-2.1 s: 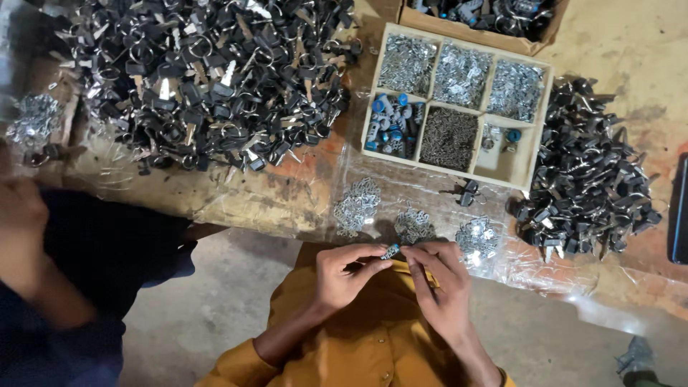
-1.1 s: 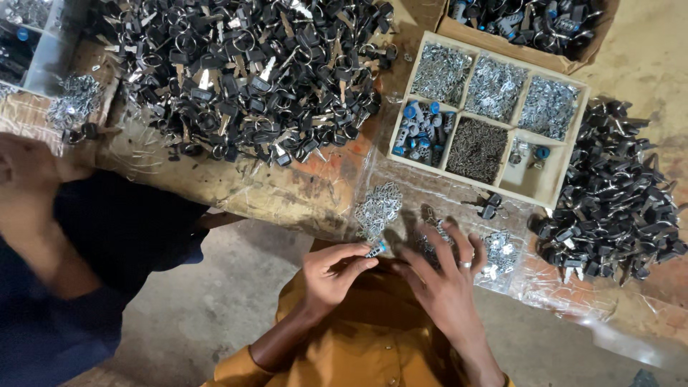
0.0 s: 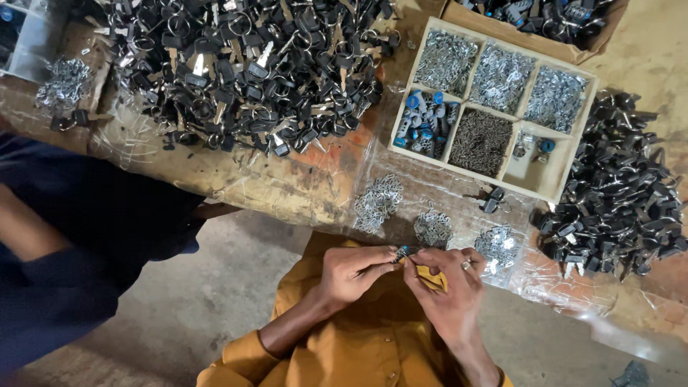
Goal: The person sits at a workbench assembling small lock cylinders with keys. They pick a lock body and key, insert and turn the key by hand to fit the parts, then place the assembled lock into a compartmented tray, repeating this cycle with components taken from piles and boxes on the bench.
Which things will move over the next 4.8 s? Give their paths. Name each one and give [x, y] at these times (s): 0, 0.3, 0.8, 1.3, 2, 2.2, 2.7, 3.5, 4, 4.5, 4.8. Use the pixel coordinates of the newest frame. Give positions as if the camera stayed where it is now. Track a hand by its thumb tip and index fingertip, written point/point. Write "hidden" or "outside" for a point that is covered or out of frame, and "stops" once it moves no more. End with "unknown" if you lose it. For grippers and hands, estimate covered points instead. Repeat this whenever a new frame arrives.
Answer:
small lock cylinder with blue cap: [401, 254] [389, 257] [368, 246] [411, 254] [406, 254] [402, 249] [407, 248] [415, 253] [385, 244] stops
left hand: [392, 265]/[391, 251] [381, 267]/[380, 257] [361, 257]/[356, 246] [404, 264]/[402, 251] [396, 263]/[395, 250] [393, 259]/[390, 247] [399, 258]/[395, 246] [401, 264]/[403, 257] [378, 257]/[374, 245] stops
right hand: [409, 267]/[426, 254] [395, 266]/[406, 264] [393, 259]/[398, 250] [429, 270]/[435, 252] [421, 258]/[427, 242] [415, 268]/[427, 247] [437, 257]/[441, 248] [418, 267]/[432, 261] [403, 253]/[414, 228] [401, 251]/[416, 229] [402, 258]/[417, 233]

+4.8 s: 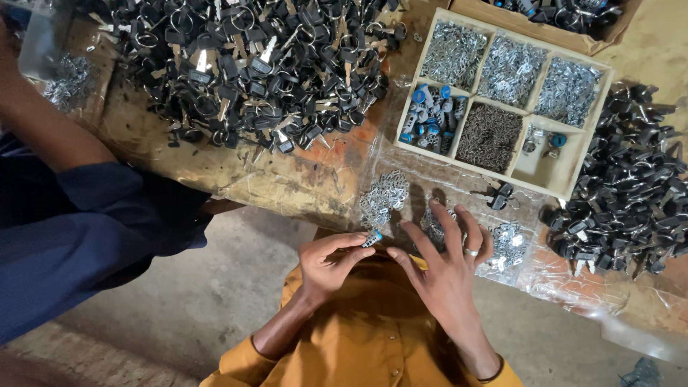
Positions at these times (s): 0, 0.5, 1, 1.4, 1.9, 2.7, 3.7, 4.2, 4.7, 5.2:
small lock cylinder with blue cap: [371, 240] [395, 246] [408, 248] [416, 265] [405, 254] [406, 252] [413, 263] [410, 266] [410, 262] [411, 267]
black-headed keys on a ring: [499, 196] [499, 196] [499, 196] [499, 196] [499, 196] [499, 196] [499, 196] [496, 206] [439, 259] [432, 265]
left hand: [365, 249]/[361, 239] [388, 258]/[385, 245] [399, 257]/[398, 244] [406, 276]/[406, 266] [395, 264]/[395, 253] [397, 262]/[395, 251] [402, 273]/[404, 265] [407, 270]/[410, 259] [403, 260]/[410, 254] [406, 269]/[408, 261]
right hand: [392, 252]/[407, 227] [431, 256]/[430, 246] [417, 260]/[422, 245] [427, 280]/[437, 271] [463, 280]/[488, 263] [461, 285]/[466, 278] [415, 276]/[425, 254] [495, 221]/[509, 212] [438, 268]/[440, 255] [418, 270]/[421, 260]

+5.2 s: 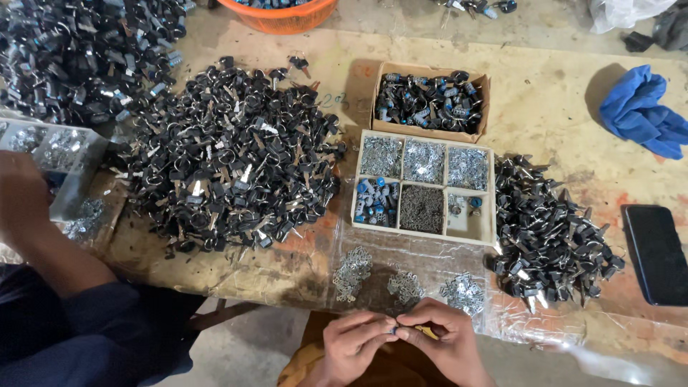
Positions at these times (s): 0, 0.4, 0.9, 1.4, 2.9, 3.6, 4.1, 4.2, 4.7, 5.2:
black-headed keys on a ring: hidden hidden hidden [521, 271] [447, 262] [436, 262] stops
left hand: [387, 333]/[387, 322] [391, 335]/[377, 319] [378, 320]/[372, 310] [375, 244]/[376, 238] [415, 223]/[420, 203] [409, 219]/[412, 203] [410, 223]/[409, 208] stops
right hand: [400, 333]/[400, 321] [477, 205]/[466, 188] [463, 200]/[460, 195] [522, 275]/[531, 263] [444, 259]/[454, 260] [432, 214]/[434, 207] [427, 213]/[427, 207] [425, 215]/[421, 209] [426, 215]/[420, 206] [420, 219]/[415, 210]

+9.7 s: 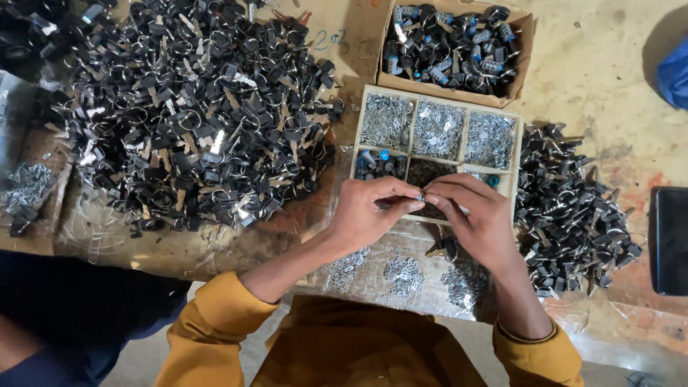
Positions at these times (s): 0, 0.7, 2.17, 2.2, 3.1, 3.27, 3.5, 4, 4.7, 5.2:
small lock cylinder with blue cap: [421, 198] [428, 194] [341, 284] [342, 285] [371, 293] [371, 293] [372, 293] [347, 287] [347, 289] [373, 297]
left hand: [417, 204]/[417, 191] [417, 201]/[416, 190] [336, 293]/[331, 277] [337, 295]/[332, 279] [366, 302]/[362, 291] [366, 304]/[363, 291] [365, 305]/[364, 292] [343, 300]/[337, 290] [345, 300]/[337, 290] [369, 307]/[364, 296]
right hand: [432, 198]/[432, 188] [449, 198]/[435, 172] [364, 305]/[372, 272] [364, 306]/[370, 272] [393, 298]/[395, 291] [387, 301]/[388, 289] [384, 302]/[390, 282] [365, 295]/[370, 273] [364, 298]/[382, 255] [401, 308]/[403, 301]

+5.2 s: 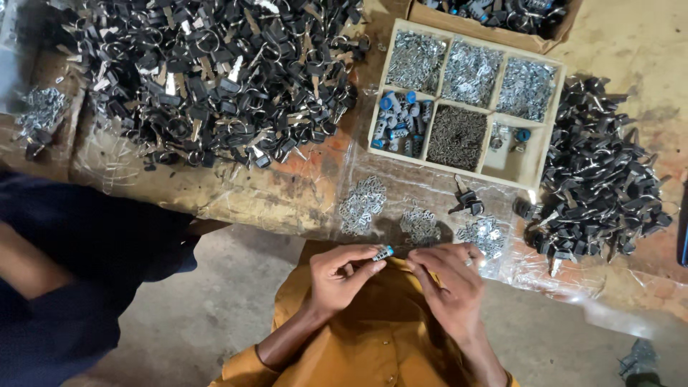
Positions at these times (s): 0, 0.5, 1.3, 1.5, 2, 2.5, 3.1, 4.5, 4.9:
right hand: [410, 265]/[414, 257] [408, 265]/[427, 249] [436, 269]/[456, 245] [432, 276]/[442, 256] [425, 272]/[424, 264] [398, 262]/[406, 253] [404, 267]/[404, 260] [396, 261]/[413, 247] [382, 261]/[394, 256]

